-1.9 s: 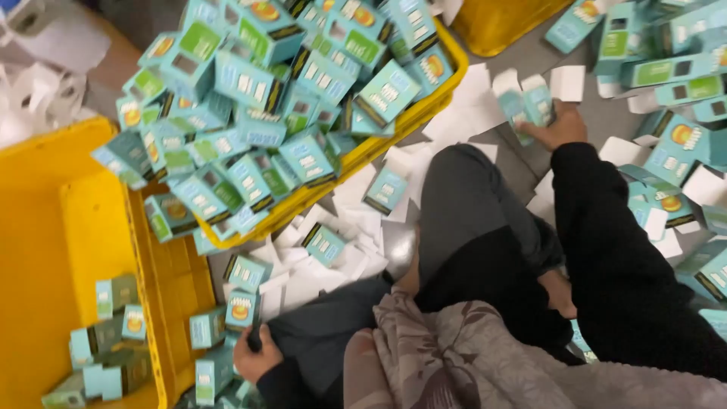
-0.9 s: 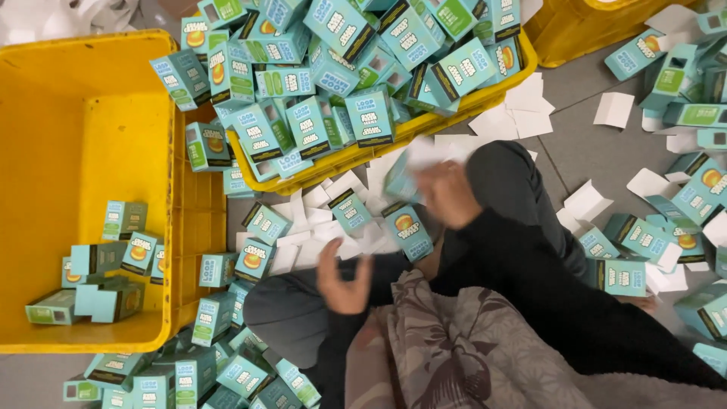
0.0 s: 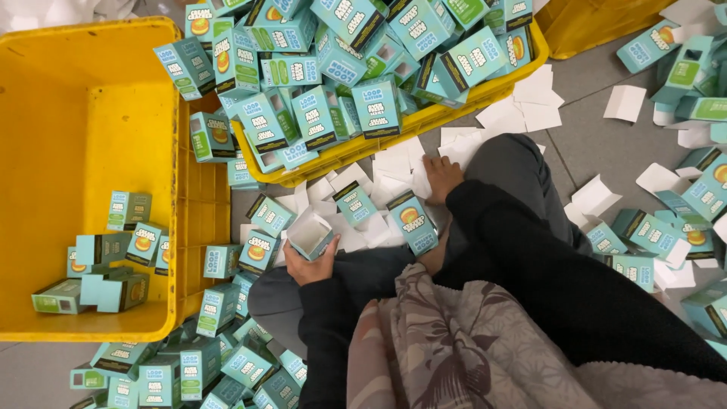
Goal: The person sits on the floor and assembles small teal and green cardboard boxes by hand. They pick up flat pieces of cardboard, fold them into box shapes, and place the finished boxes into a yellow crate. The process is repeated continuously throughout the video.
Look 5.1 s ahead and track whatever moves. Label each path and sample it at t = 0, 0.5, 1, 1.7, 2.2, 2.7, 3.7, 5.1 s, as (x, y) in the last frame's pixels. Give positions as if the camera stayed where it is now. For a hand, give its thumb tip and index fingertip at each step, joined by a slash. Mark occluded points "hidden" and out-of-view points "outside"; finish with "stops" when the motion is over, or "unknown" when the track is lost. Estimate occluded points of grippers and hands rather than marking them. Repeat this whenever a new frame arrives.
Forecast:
teal and green cardboard box: (310, 235) (308, 235) (301, 236) (307, 234) (329, 233) (397, 191) (400, 197) (394, 196)
white cardboard insert: (424, 178) (429, 155) (542, 152) (526, 174) (530, 171) (535, 175) (420, 205) (394, 198)
left hand: (342, 236)/(292, 233) (343, 235)/(291, 232) (337, 234)/(287, 232) (336, 237)/(294, 232) (357, 240)/(312, 229) (424, 202)/(378, 178) (417, 197)/(384, 195) (418, 198)/(370, 177)
right hand: (427, 201)/(425, 157) (425, 175)/(431, 138) (548, 117)/(540, 141) (517, 183)/(540, 157) (538, 176)/(539, 166) (538, 192)/(545, 169) (428, 195)/(413, 199) (417, 203)/(402, 189)

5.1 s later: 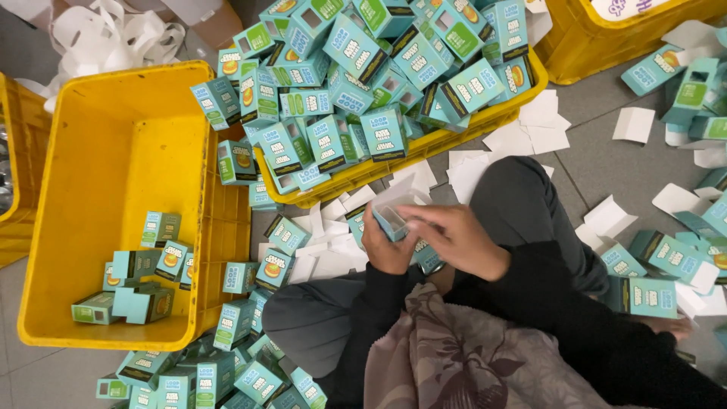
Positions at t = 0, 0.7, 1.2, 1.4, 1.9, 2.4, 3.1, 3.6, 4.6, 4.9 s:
teal and green cardboard box: (395, 216) (403, 228) (391, 237) (388, 239) (385, 234) (397, 238) (416, 237) (412, 232) (396, 226) (391, 217)
white cardboard insert: (394, 217) (403, 229) hidden hidden hidden hidden hidden hidden hidden hidden
left hand: (419, 219)/(374, 199) (422, 246)/(366, 223) (415, 236)/(351, 261) (401, 235)/(349, 270) (396, 248)/(367, 244) (410, 248)/(383, 230) (409, 235)/(384, 212) (447, 242)/(364, 197) (427, 233)/(358, 195) (421, 221)/(362, 191)
right hand: (416, 221)/(401, 209) (440, 222)/(442, 184) (411, 228)/(421, 246) (399, 236)/(416, 254) (395, 243)/(375, 237) (419, 242)/(406, 210) (415, 227)/(439, 204) (413, 215)/(413, 212) (401, 207)/(390, 201) (393, 215)/(387, 190)

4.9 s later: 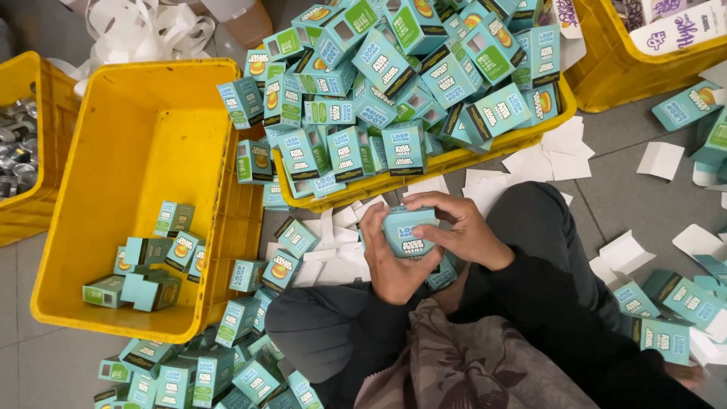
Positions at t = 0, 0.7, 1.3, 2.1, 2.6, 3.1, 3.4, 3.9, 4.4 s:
teal and green cardboard box: (410, 232) (416, 234) (418, 238) (420, 243) (419, 244) (428, 244) (432, 249) (425, 246) (421, 241)
left hand: (440, 239)/(384, 204) (445, 238)/(395, 215) (448, 243)/(398, 226) (450, 250)/(402, 234) (449, 253)/(398, 235) (456, 266)/(389, 211) (459, 273)/(394, 211) (455, 263)/(389, 210) (454, 257)/(389, 214)
right hand: (413, 231)/(409, 205) (419, 234)/(416, 209) (421, 238)/(419, 221) (419, 245)/(414, 234) (419, 244)/(418, 230) (422, 242)/(416, 217) (420, 249)/(413, 230) (416, 247)/(413, 216) (429, 238)/(428, 226)

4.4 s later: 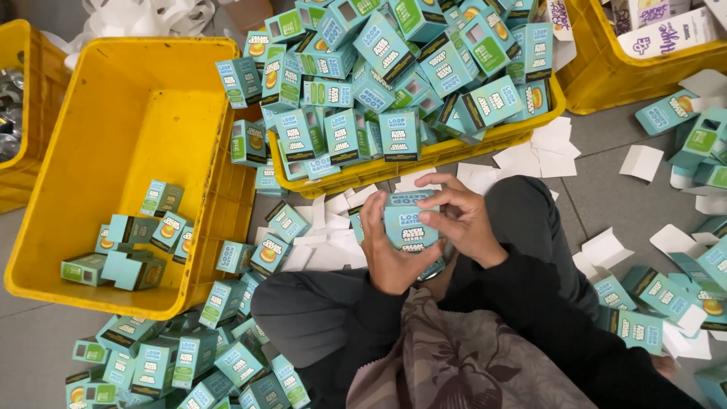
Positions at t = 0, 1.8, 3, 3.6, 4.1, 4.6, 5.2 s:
teal and green cardboard box: (412, 222) outside outside stops
teal and green cardboard box: (435, 258) (435, 258) (435, 258) (422, 241) (420, 234) (419, 232) (376, 235)
teal and green cardboard box: (663, 294) (663, 294) (663, 294) (663, 294) (702, 171) outside (690, 153)
teal and green cardboard box: hidden hidden hidden hidden (639, 169) (419, 229) (419, 229)
left hand: (443, 235)/(382, 191) (288, 269)/(283, 270) (375, 259)/(360, 243) (419, 252)/(420, 232) (423, 259)/(422, 232) (437, 255)/(434, 234) (485, 272)/(473, 279)
right hand: (420, 216)/(420, 205) outside (585, 263)/(627, 244) (628, 245)/(628, 249) (694, 175)/(699, 162) outside (655, 143)/(659, 118)

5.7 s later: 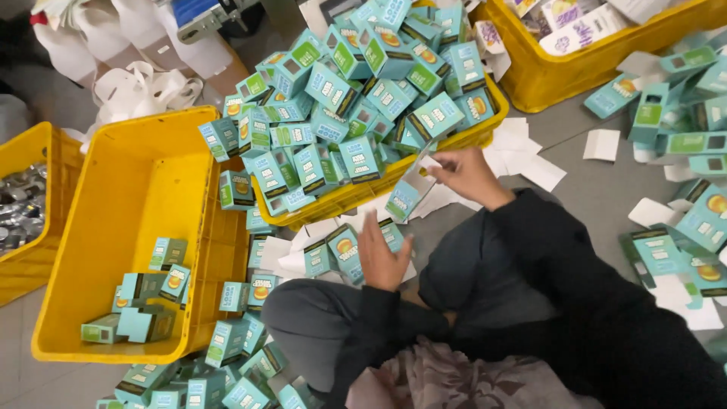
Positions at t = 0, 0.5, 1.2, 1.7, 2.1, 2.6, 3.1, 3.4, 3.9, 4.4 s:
teal and green cardboard box: (410, 191) (383, 200) (294, 208) (292, 213) (295, 213) (293, 216) (320, 211) (334, 208) (341, 210) (329, 214)
white cardboard insert: hidden hidden (381, 204) (381, 204) (381, 204) (388, 209) (402, 185) (387, 198) (359, 213) (342, 218)
left hand: (409, 237)/(373, 210) (404, 222)/(369, 194) (314, 219)/(276, 213) (311, 222)/(280, 221) (314, 222)/(284, 220) (313, 225)/(282, 221) (345, 223)/(317, 210) (359, 221)/(335, 205) (360, 228)/(344, 208) (357, 228)/(337, 211)
right hand: (434, 173)/(433, 159) (412, 183)/(406, 184) (442, 197)/(444, 180) (389, 215)/(390, 191) (396, 218)/(391, 195) (401, 222)/(398, 202) (412, 198)/(413, 183) (404, 201)/(395, 189) (355, 216)/(353, 211) (357, 213)/(358, 225)

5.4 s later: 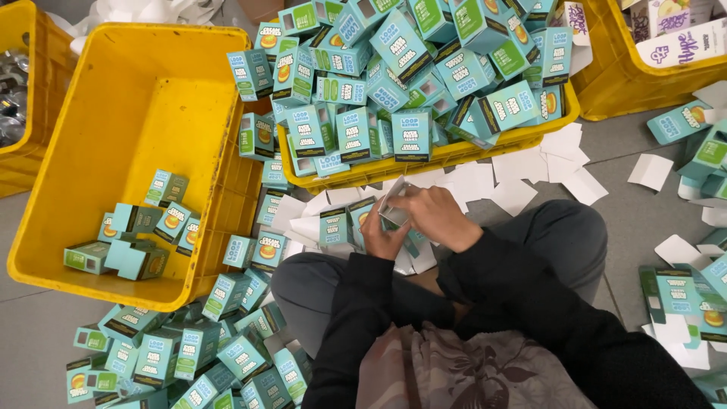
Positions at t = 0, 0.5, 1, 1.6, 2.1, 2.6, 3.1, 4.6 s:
teal and green cardboard box: (393, 207) (395, 203) (398, 203) (399, 202) (403, 199) (440, 228) (443, 246) (429, 212)
white cardboard insert: (395, 209) hidden hidden hidden (405, 200) (434, 214) hidden hidden
left hand: (412, 214)/(387, 196) (410, 212)/(386, 194) (413, 212)/(388, 192) (412, 208)/(387, 193) (414, 211)/(386, 184) (450, 245)/(409, 198) (448, 252)/(432, 218) (451, 234)/(382, 176)
right hand: (411, 203)/(388, 206) (406, 203)/(390, 200) (409, 205)/(398, 211) (408, 205)/(399, 211) (417, 210)/(403, 189) (459, 237)/(451, 182) (452, 227)/(460, 230) (435, 195)/(430, 180)

